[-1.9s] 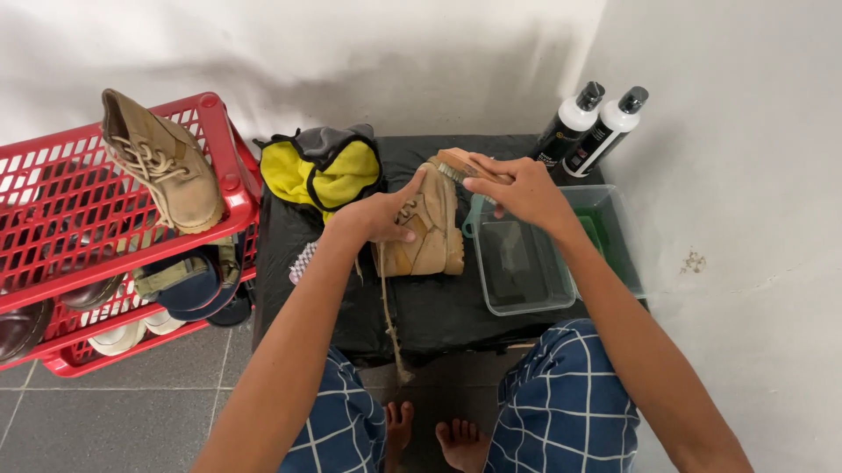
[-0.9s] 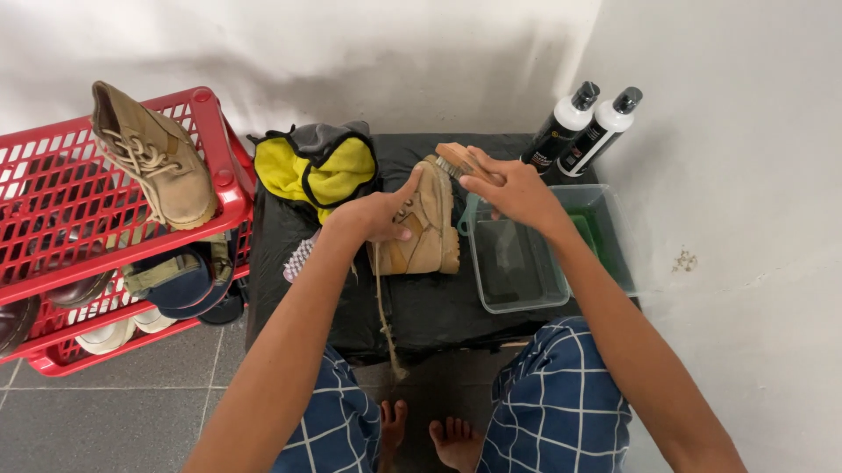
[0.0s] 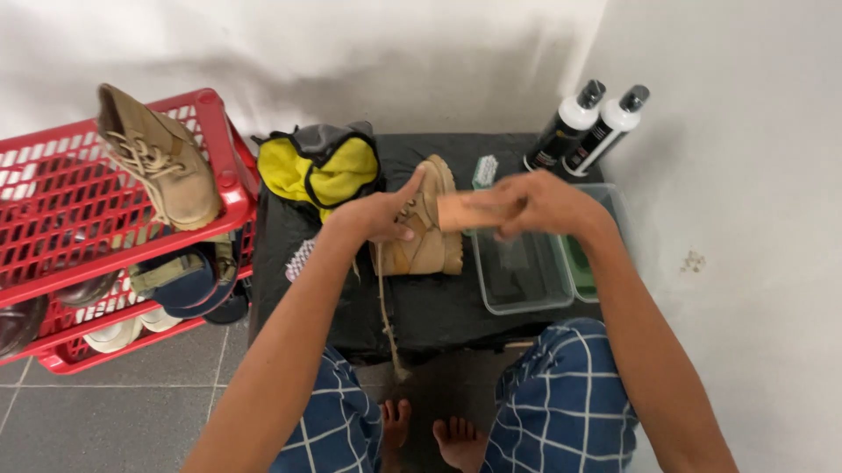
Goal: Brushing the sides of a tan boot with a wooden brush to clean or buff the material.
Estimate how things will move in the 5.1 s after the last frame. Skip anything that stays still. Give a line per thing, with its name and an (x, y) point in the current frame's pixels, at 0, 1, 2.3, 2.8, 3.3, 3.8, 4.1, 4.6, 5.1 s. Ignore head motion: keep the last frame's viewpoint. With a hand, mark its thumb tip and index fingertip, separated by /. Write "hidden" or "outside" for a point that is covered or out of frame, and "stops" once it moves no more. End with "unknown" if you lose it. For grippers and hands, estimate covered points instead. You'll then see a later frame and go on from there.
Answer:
wooden shoe brush: (476, 209) (478, 222) (480, 202) (480, 215) (475, 207) (470, 228) (468, 232) (473, 199) (477, 201)
left hand: (413, 239)/(419, 169) (408, 237)/(403, 187) (402, 232)/(426, 173) stops
right hand: (501, 244)/(483, 208) (501, 253)/(484, 234) (502, 228)/(485, 209) (505, 234)/(478, 214) (501, 235)/(482, 211) (496, 256)/(471, 227) (494, 263)/(473, 235) (486, 234)/(468, 200) (492, 231)/(472, 199)

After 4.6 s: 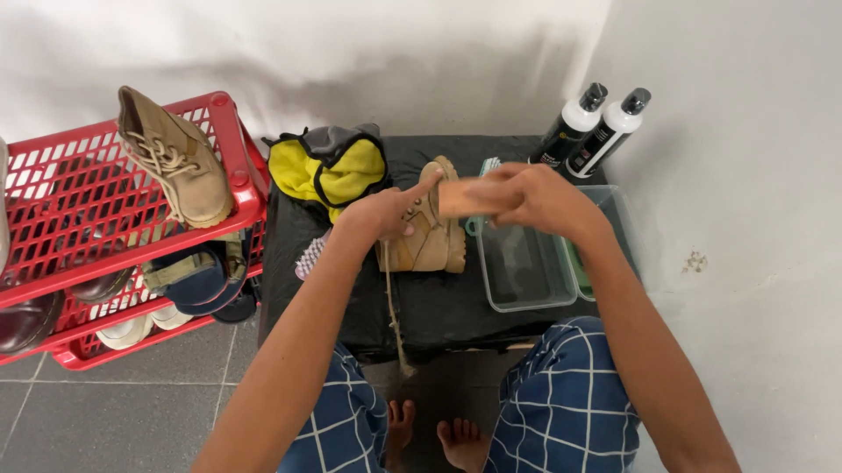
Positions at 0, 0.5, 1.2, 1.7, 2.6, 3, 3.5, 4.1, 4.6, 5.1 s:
wooden shoe brush: (478, 197) (481, 199) (476, 157) (474, 171) (476, 163) (481, 198) (483, 211) (490, 178) (489, 208) (490, 201)
left hand: (414, 234)/(437, 173) (416, 232)/(434, 171) (414, 235)/(417, 181) (414, 236)/(416, 185) (415, 233)/(416, 183) (414, 232)/(414, 185) (411, 225)/(416, 182) (414, 231)/(416, 189) stops
right hand: (491, 231)/(473, 198) (496, 228)/(476, 198) (477, 180)/(474, 148) (476, 195)/(467, 164) (477, 190)/(473, 152) (491, 225)/(472, 176) (498, 244)/(477, 193) (493, 207)/(484, 161) (501, 229)/(478, 187) (496, 229)/(480, 183)

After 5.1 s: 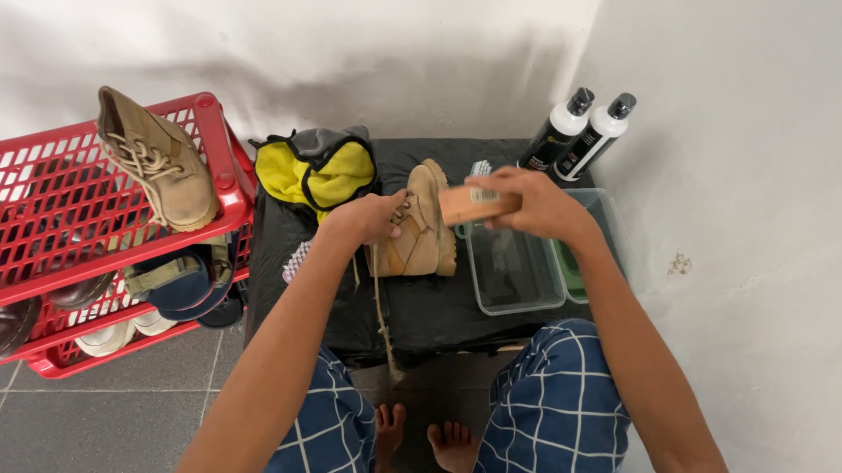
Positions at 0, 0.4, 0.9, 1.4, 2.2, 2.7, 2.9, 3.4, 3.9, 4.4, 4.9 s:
wooden shoe brush: (479, 202) (481, 194) (473, 218) (473, 224) (472, 233) (469, 232) (473, 220) (475, 209) (473, 228) (476, 212) (472, 222)
left hand: (402, 231)/(402, 190) (403, 229)/(404, 187) (403, 232)/(413, 173) (410, 249)/(416, 172) (409, 249)/(421, 172) (409, 248)/(420, 176) (409, 248)/(420, 174) (409, 248)/(419, 175) (408, 247)/(418, 174) (410, 250)/(407, 184) (407, 248)/(398, 193)
right hand: (485, 230)/(469, 184) (486, 223)/(473, 176) (487, 242)/(459, 199) (493, 243)/(461, 203) (491, 250)/(457, 212) (488, 255)/(456, 213) (488, 242)/(460, 202) (493, 230)/(467, 190) (490, 246)/(459, 208) (484, 242)/(467, 190) (482, 250)/(462, 203)

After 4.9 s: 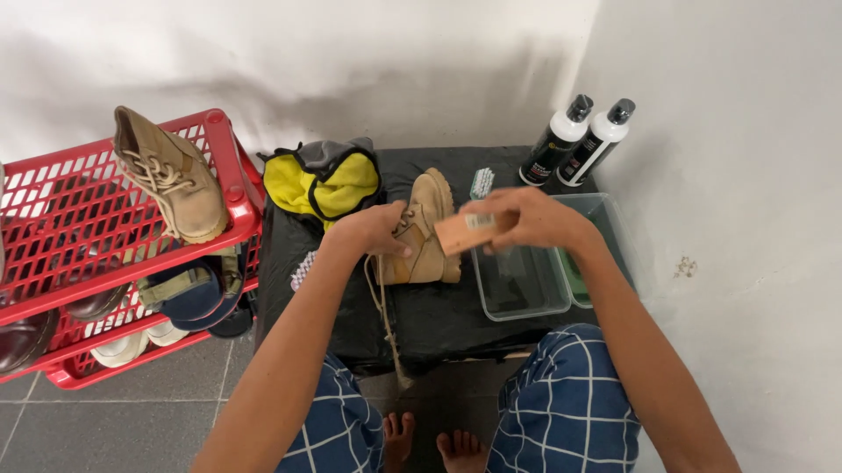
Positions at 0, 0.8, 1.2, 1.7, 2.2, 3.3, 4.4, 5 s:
wooden shoe brush: (474, 229) (474, 225) (478, 216) (471, 202) (480, 216) (469, 179) (471, 208) (467, 183)
left hand: (410, 256)/(401, 202) (411, 253)/(416, 190) (413, 251)/(408, 200) (424, 236)/(402, 207) (415, 237)/(396, 206) stops
right hand: (484, 257)/(463, 210) (488, 252)/(467, 206) (488, 244)/(472, 197) (475, 232)/(464, 182) (487, 246)/(472, 197) (473, 206)/(461, 174) (480, 234)/(463, 198) (472, 211)/(461, 170)

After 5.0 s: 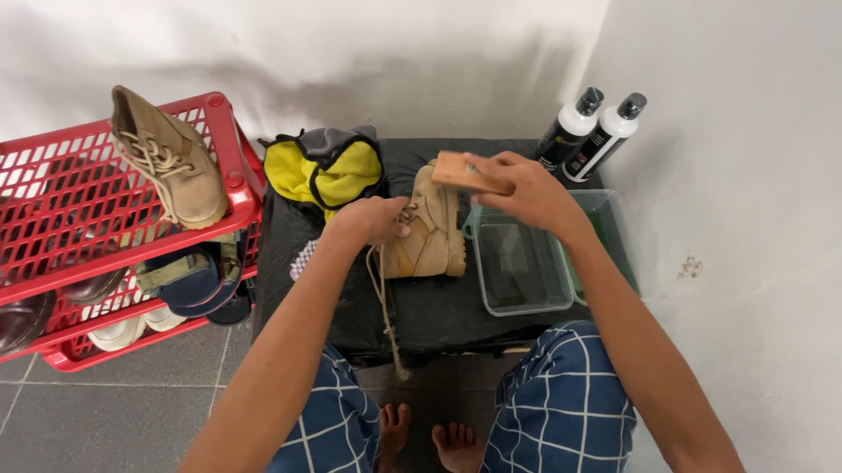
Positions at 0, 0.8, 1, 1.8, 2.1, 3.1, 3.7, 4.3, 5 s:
wooden shoe brush: (472, 175) (482, 183) (473, 174) (472, 190) (472, 175) (474, 173) (473, 184) (477, 185) (474, 205)
left hand: (411, 227)/(402, 201) (413, 227)/(405, 194) (406, 222)/(415, 176) (399, 235)/(403, 180) (386, 223)/(399, 206) (421, 205)/(400, 215) (427, 210)/(401, 218) (428, 212)/(400, 217) (422, 218)/(400, 215)
right hand: (476, 203)/(466, 161) (486, 212)/(476, 172) (478, 200)/(476, 162) (473, 223)/(468, 166) (470, 203)/(473, 158) (467, 198)/(469, 152) (468, 213)/(460, 166) (480, 216)/(471, 163) (482, 232)/(463, 184)

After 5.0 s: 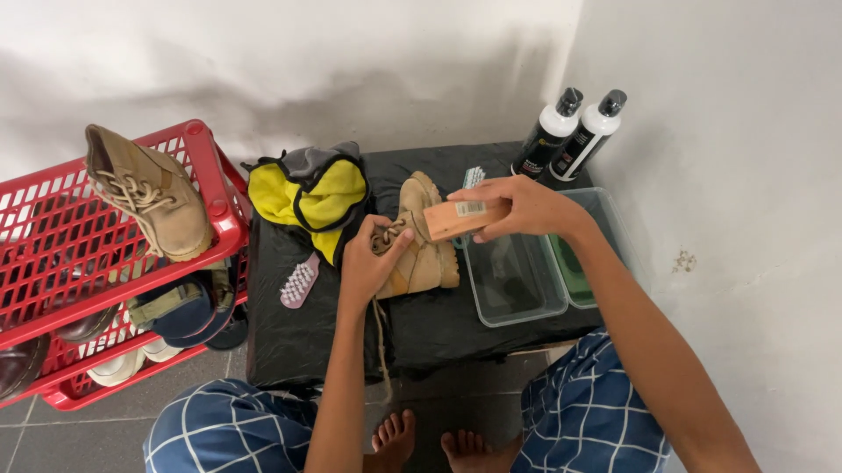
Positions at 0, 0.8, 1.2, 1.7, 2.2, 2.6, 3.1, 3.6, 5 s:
wooden shoe brush: (464, 215) (468, 194) (470, 208) (466, 188) (465, 181) (464, 181) (468, 184) (480, 201) (474, 214)
right hand: (475, 242)/(452, 195) (471, 218)/(459, 173) (476, 235)/(461, 188) (464, 215)/(457, 175) (462, 205)/(456, 169) (468, 209)/(453, 170) (470, 215)/(459, 173) (487, 228)/(478, 190) (484, 245)/(465, 208)

